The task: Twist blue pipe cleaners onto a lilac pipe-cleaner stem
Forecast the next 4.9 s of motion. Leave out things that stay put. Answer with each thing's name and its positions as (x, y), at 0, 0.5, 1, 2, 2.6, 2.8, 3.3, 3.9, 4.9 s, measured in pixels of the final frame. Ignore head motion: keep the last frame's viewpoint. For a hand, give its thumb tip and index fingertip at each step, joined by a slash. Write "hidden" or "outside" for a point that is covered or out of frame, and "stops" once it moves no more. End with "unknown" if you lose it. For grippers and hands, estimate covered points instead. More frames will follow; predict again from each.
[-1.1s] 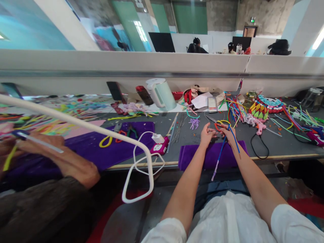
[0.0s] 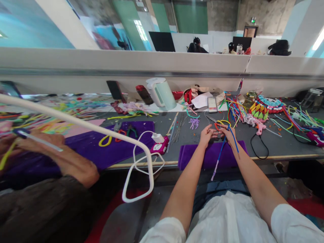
left hand: (214, 130)/(212, 125) (211, 127)/(214, 126) (213, 128)/(216, 127) (213, 128)/(216, 127) (212, 126)/(215, 126) (214, 127)/(216, 128) stops

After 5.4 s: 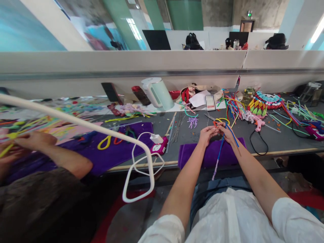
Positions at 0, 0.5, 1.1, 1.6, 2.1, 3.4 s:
left hand: (215, 129)/(215, 127) (216, 129)/(216, 127) (217, 130)/(216, 128) (210, 125)/(213, 127) stops

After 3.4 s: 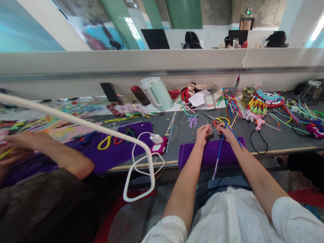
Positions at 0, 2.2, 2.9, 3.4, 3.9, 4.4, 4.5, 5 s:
blue pipe cleaners twisted onto a lilac stem: (223, 137) (225, 132) (217, 131) (212, 127) (214, 125) (216, 122) (212, 121) (208, 120)
left hand: (209, 125)/(211, 126) (224, 136)/(222, 132) (217, 129)/(216, 127) (211, 126)/(210, 125) (213, 127)/(212, 124) (211, 128)/(210, 120) (208, 127)/(207, 119) (198, 120)/(199, 119)
right hand: (217, 127)/(218, 126) (228, 121)/(231, 114) (221, 121)/(222, 119) (212, 133)/(212, 127) (215, 130)/(215, 124) (218, 128)/(218, 126) (220, 128)/(219, 126) (219, 133)/(217, 132)

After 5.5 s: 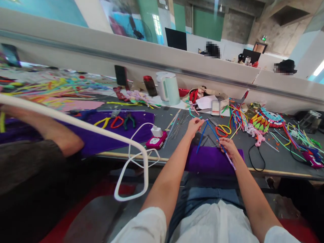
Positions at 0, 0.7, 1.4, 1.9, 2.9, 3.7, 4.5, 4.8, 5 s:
left hand: (205, 120)/(202, 123) (207, 120)/(206, 121) (203, 122)/(202, 125) (199, 127)/(199, 131) (206, 127)/(205, 129) (204, 127)/(202, 129) (200, 125)/(200, 129) stops
right hand: (220, 142)/(218, 141) (220, 142)/(218, 141) (227, 136)/(226, 133) (224, 139)/(226, 130) (233, 133)/(232, 133) (231, 134)/(230, 133) (228, 135)/(226, 134) stops

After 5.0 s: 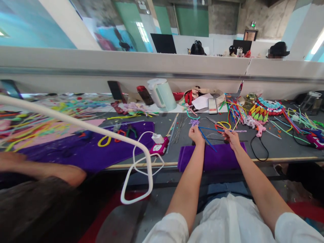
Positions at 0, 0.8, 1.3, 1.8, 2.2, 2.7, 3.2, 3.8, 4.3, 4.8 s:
blue pipe cleaners twisted onto a lilac stem: (207, 129) (211, 130) (210, 130) (208, 128) (209, 128) (209, 129) (209, 129) (210, 128) (212, 127) (212, 124)
left hand: (196, 126)/(197, 129) (203, 126)/(202, 131) (201, 126)/(201, 132) (199, 126)/(199, 132) (200, 126)/(200, 131) (199, 126)/(199, 131) (200, 126)/(199, 130) (201, 126)/(200, 129) (204, 126)/(203, 128) (204, 125)/(204, 127)
right hand: (225, 131)/(224, 130) (219, 135)/(217, 133) (218, 136)/(216, 136) (223, 132)/(222, 128) (227, 130)/(226, 130) (225, 131)/(225, 131) (226, 131)/(226, 131) (228, 130)/(228, 130) (233, 128)/(231, 128) (232, 120)/(231, 123)

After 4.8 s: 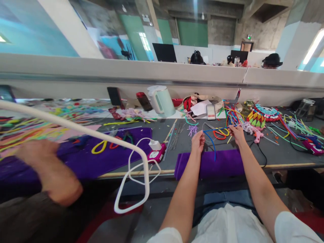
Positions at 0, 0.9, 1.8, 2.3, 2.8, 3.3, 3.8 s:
left hand: (203, 132)/(203, 133) (209, 132)/(208, 132) (211, 137)/(211, 136) (213, 140)/(213, 139) (213, 140)/(212, 139) (213, 140)/(213, 140) (211, 138)/(211, 138)
right hand: (230, 126)/(229, 129) (227, 110)/(228, 112) (222, 110)/(225, 114) (222, 113)/(225, 116) (221, 113)/(224, 116) (221, 113)/(224, 116) (229, 108)/(228, 108)

